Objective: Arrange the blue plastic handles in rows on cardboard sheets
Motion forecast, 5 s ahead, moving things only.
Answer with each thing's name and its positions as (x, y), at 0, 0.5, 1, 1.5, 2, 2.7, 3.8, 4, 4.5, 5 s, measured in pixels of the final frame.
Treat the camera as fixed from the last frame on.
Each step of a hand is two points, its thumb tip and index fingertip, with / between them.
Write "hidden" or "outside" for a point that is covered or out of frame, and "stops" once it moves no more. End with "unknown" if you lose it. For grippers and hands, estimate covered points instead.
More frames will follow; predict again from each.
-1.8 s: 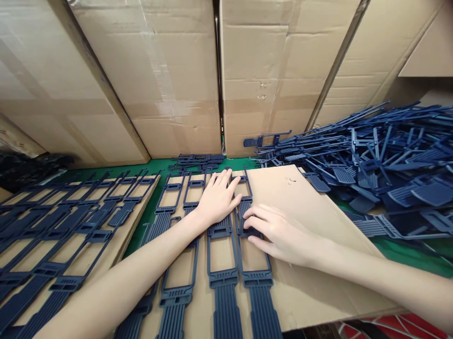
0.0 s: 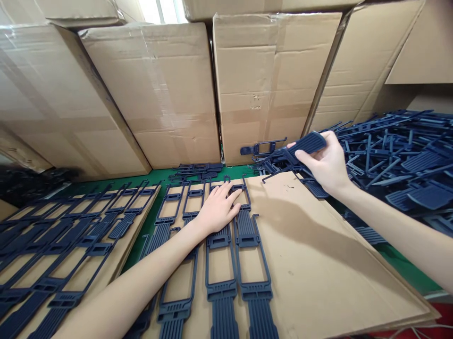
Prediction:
blue plastic handle: (292, 155) (309, 178) (288, 215) (292, 221) (295, 209) (282, 197) (266, 202) stops
blue plastic handle: hidden hidden hidden hidden hidden hidden hidden hidden (357, 188) (336, 171)
right hand: (295, 151)/(315, 142) (321, 180)/(325, 173) (305, 228)/(302, 218) (304, 236)/(306, 224) (308, 221)/(306, 215) (291, 216)/(286, 204) (276, 223)/(272, 211) (309, 191)/(307, 189) (346, 190)/(347, 186) (334, 175)/(334, 173)

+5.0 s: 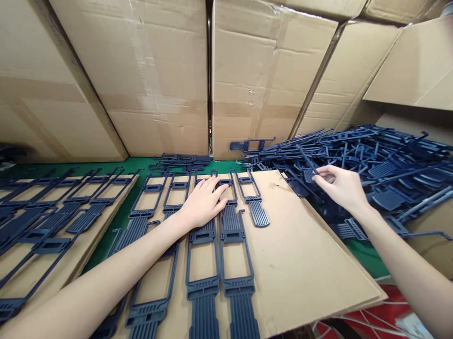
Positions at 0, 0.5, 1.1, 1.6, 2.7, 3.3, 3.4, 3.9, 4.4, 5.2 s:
blue plastic handle: (317, 173) (308, 159) (291, 235) (292, 237) (276, 259) (276, 257) (276, 257) (276, 259) (274, 257) (272, 256)
right hand: (316, 177)/(315, 175) (306, 163)/(302, 156) (284, 222)/(277, 223) (290, 221)/(286, 215) (277, 239)/(272, 228) (262, 239)/(252, 223) (262, 237)/(253, 224) (262, 236)/(253, 223) (259, 235)/(247, 226) (258, 235)/(247, 226)

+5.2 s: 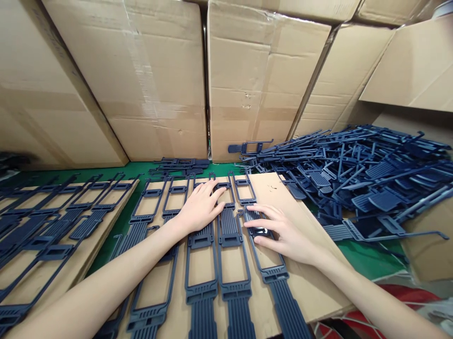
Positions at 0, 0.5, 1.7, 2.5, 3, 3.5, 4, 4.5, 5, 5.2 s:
blue plastic handle: hidden hidden (329, 208) (320, 209) (303, 167) (283, 202) (275, 195) stops
right hand: (255, 237)/(245, 229) (254, 239)/(245, 220) (315, 192)/(315, 194) (312, 199)/(311, 202) (306, 171)/(310, 182) (275, 201)/(287, 208) (271, 200)/(270, 201) (269, 203)/(264, 199) (270, 199)/(265, 195) (285, 189)/(279, 182)

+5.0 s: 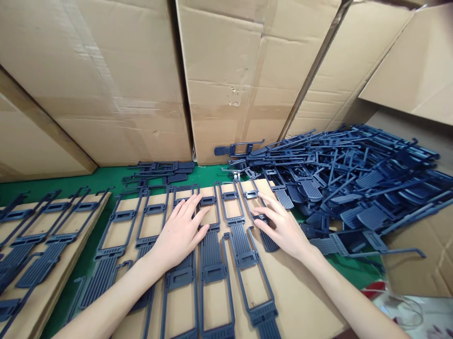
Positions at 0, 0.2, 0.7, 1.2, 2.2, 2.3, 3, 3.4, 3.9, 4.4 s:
blue plastic handle: (280, 189) (280, 189) (283, 192) (284, 192) (304, 283) (301, 283) (290, 284) stops
right hand: (260, 219)/(255, 212) (275, 204)/(269, 195) (276, 199)/(269, 187) (277, 189)/(273, 187) (309, 316)/(299, 299) (306, 316)/(296, 300) (292, 309)/(283, 297) (283, 284)/(272, 271) stops

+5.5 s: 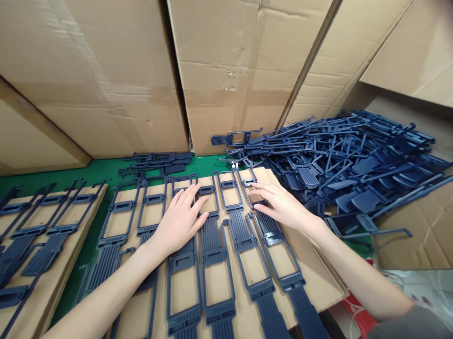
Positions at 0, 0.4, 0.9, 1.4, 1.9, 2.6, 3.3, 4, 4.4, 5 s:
blue plastic handle: (259, 204) (259, 204) (259, 205) (259, 205) (259, 205) (258, 205) (241, 207) stops
cardboard sheet: (219, 267) (219, 267) (219, 267) (219, 267) (219, 267) (219, 267) (218, 270) (216, 282) (213, 279) (198, 279)
left hand: (206, 212)/(208, 198) (206, 212)/(208, 199) (207, 212)/(209, 199) (207, 212)/(208, 199) (207, 212)/(208, 199) (206, 213)/(208, 200) (206, 213)/(207, 200) (204, 219)/(205, 203) (202, 218)/(204, 203) (186, 219)/(191, 206)
right hand: (256, 206)/(250, 195) (248, 201)/(243, 185) (247, 200)/(242, 185) (245, 200)/(241, 186) (244, 201)/(241, 185) (239, 207)/(234, 186) (324, 250)/(315, 239) unknown

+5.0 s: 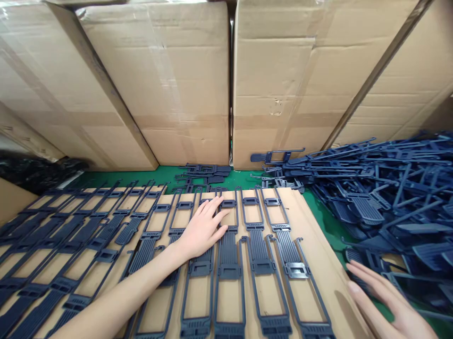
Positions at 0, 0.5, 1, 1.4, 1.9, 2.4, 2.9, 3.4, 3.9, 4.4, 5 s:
blue plastic handle: (411, 287) (411, 287) (411, 287) (411, 287) (411, 287) (411, 287) (451, 296) outside (364, 221) (333, 236) (311, 226)
right hand: (353, 287)/(348, 270) (276, 244)/(269, 217) (267, 239)/(263, 217) (264, 238)/(262, 218) (276, 234)/(272, 212) (394, 294)/(375, 268) (415, 298)/(397, 269) (441, 262)/outside (396, 234)/(377, 218) (344, 260)/(328, 249) (310, 265)/(299, 235)

